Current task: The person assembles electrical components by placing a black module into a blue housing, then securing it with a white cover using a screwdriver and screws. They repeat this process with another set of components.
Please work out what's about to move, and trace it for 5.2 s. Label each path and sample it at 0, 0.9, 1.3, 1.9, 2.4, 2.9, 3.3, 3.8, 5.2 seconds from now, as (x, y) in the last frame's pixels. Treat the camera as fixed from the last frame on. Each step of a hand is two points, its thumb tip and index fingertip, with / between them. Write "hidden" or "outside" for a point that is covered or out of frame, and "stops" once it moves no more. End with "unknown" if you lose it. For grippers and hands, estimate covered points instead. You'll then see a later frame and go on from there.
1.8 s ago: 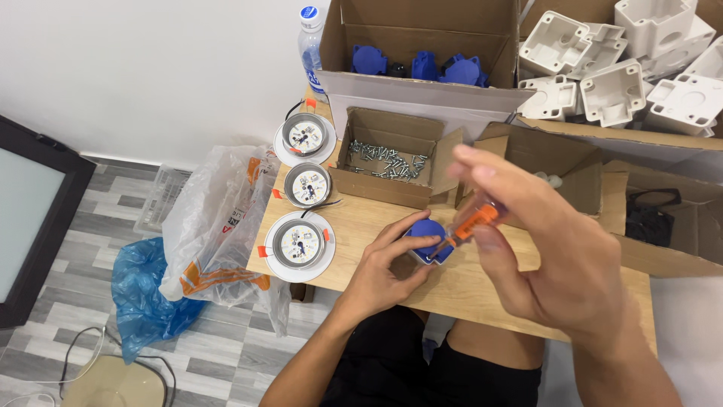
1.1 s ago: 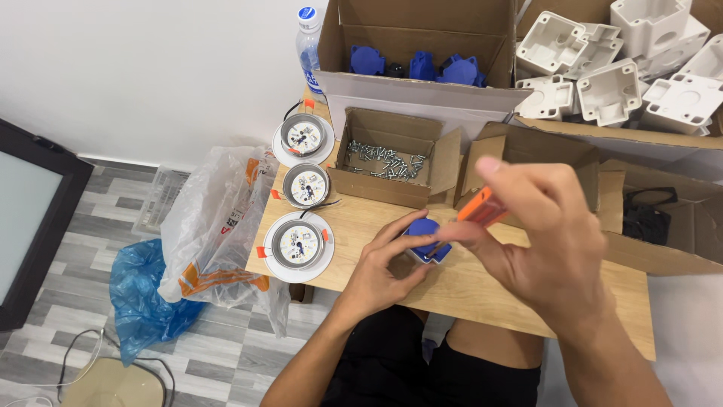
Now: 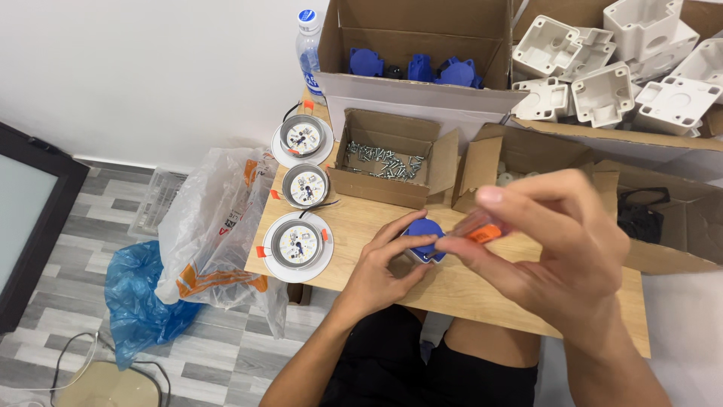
orange-handled screwdriver: (461, 234) (460, 231) (458, 232) (515, 161) (464, 152) (492, 144) (511, 144) (518, 143) (544, 138)
small silver screw: hidden hidden hidden hidden hidden (399, 138) (389, 140) (395, 138) (397, 116)
left hand: (432, 264)/(437, 238) (429, 264)/(436, 239) (431, 264)/(435, 240) (432, 264)/(435, 240) (437, 262)/(439, 237) (434, 255)/(426, 226) (379, 180)/(372, 153) (390, 144)/(399, 124) (387, 128)/(392, 117)
right hand: (448, 241)/(479, 201) (438, 242)/(496, 201) (444, 214)/(502, 191) (576, 148)/(641, 150) (476, 158)/(490, 147) (527, 147)/(549, 142) (573, 142)/(585, 140) (588, 140)/(598, 136) (629, 134)/(635, 133)

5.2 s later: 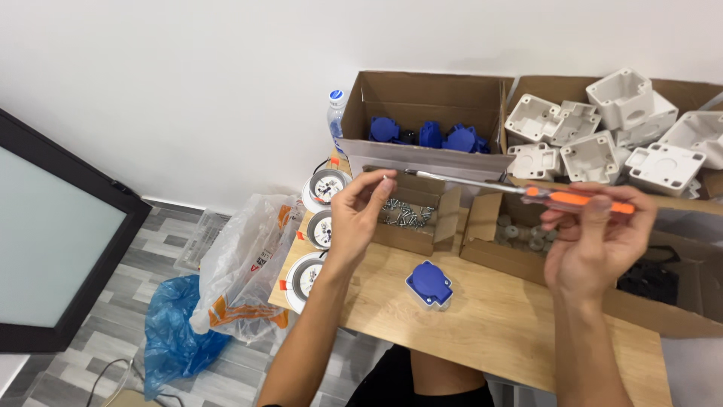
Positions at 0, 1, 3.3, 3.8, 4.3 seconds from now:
orange-handled screwdriver: (529, 193) (664, 113) (594, 200) (490, 242) (427, 242)
small silver screw: (402, 172) (429, 71) (424, 200) (429, 258) (408, 264)
left hand: (393, 182)/(398, 172) (407, 67)/(419, 51) (378, 181)/(380, 148) (430, 302)/(436, 257) (430, 289)/(425, 253)
right hand: (599, 192)/(610, 191) outside (690, 197)/(638, 168) (531, 255)/(564, 181) (433, 261)/(433, 205)

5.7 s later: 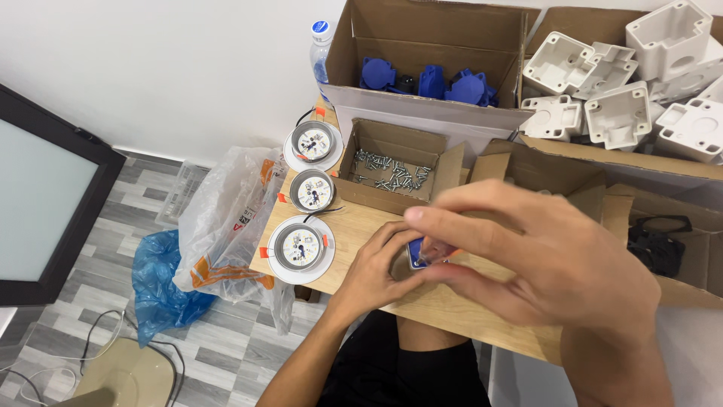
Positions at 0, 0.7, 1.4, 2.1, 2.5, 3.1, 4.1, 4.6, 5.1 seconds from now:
orange-handled screwdriver: (436, 249) (439, 260) (436, 247) (447, 253) (440, 254) (436, 272) (433, 256) (437, 260) (440, 256)
right hand: (431, 268)/(418, 221) (453, 270)/(421, 223) (421, 259)/(422, 210) (461, 266)/(416, 257) (449, 272)/(416, 230) (441, 279)/(416, 248) (441, 270)/(416, 244) (441, 277)/(414, 243) (443, 267)/(421, 235)

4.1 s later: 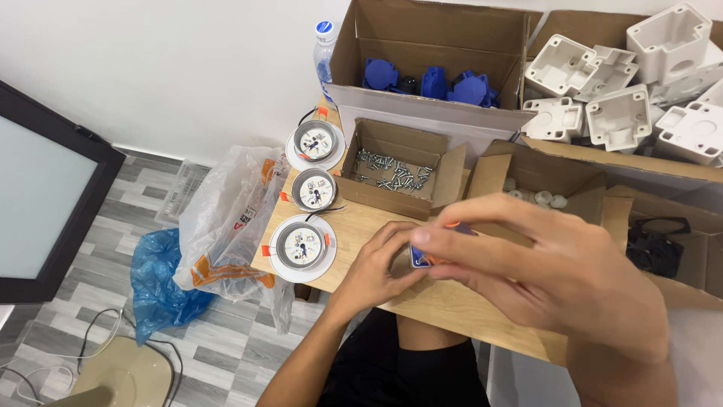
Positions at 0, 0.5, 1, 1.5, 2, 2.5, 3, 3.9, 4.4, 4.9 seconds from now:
orange-handled screwdriver: (438, 251) (442, 255) (446, 251) (439, 252) (443, 245) (442, 253) (439, 252) (441, 243) (460, 262) (569, 253)
right hand: (446, 265)/(422, 239) (445, 272)/(420, 238) (448, 263)/(427, 229) (453, 264)/(429, 229) (459, 254)/(427, 233) (453, 263)/(424, 231) (445, 267)/(420, 233) (419, 245)/(418, 214) (442, 238)/(461, 219) (661, 234)/outside

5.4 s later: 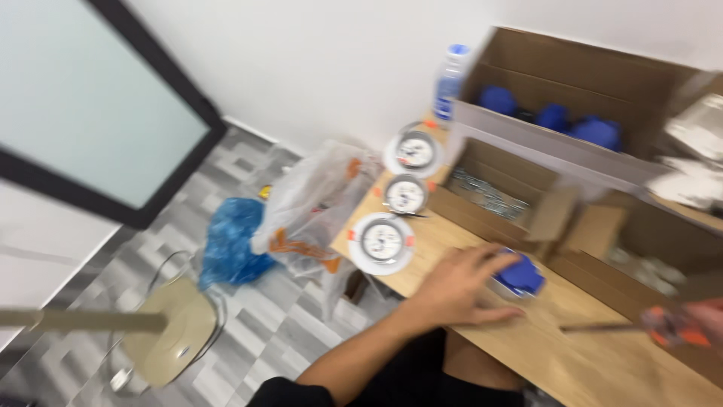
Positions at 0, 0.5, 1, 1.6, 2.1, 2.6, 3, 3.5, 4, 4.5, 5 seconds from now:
orange-handled screwdriver: (655, 326) (550, 321) (467, 334) (467, 337) (463, 343) (466, 338) (470, 338) (469, 335) (470, 337) (591, 360) (590, 349)
blue-lidded socket with white base: (516, 277) (412, 326) (276, 302) hidden hidden hidden hidden hidden hidden hidden hidden
left hand: (517, 313)/(515, 255) (404, 345)/(411, 290) (281, 290)/(283, 286) (317, 211)/(323, 209) (315, 243)/(317, 242) (412, 229)/(413, 218) (484, 196)/(494, 205) (470, 194)/(479, 205) (502, 222)/(511, 219) (474, 296)/(479, 280) (468, 281)/(473, 278)
right hand: (683, 307)/(684, 314) (522, 316)/(539, 357) (414, 297)/(398, 305) (406, 302)/(395, 310) (403, 302)/(392, 310) (405, 285)/(414, 317) (415, 281)/(421, 312) (415, 277)/(419, 307) (443, 265)/(431, 282) (715, 394)/(657, 365) outside/(685, 381)

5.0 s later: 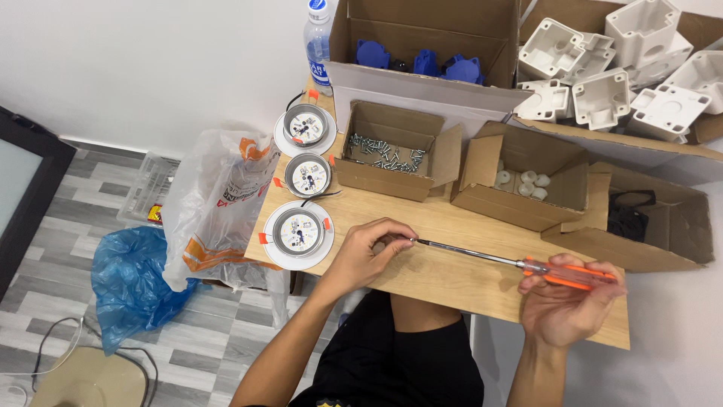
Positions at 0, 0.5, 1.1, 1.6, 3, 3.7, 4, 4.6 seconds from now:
orange-handled screwdriver: (523, 265) (519, 263) (509, 269) (504, 267) (501, 250) (464, 244) stops
white plastic junction box: (552, 47) (552, 47) (552, 47) (552, 47) (590, 48) (416, 268) (425, 272) (430, 267)
small silver screw: (412, 240) (411, 239) (405, 239) (407, 248) (410, 234) (378, 206) stops
left hand: (410, 241)/(414, 237) (410, 242)/(412, 240) (408, 241)/(411, 237) (407, 249)/(407, 250) (574, 93)/(617, 18) (422, 292)/(423, 241) (432, 303)/(432, 254) (439, 290)/(435, 250)
right hand: (621, 287)/(594, 265) (617, 287)/(590, 265) (605, 301)/(587, 278) (591, 284)/(569, 268) (585, 263)/(559, 256) (492, 266)/(494, 253) (513, 267)/(507, 253) (621, 215)/(616, 192)

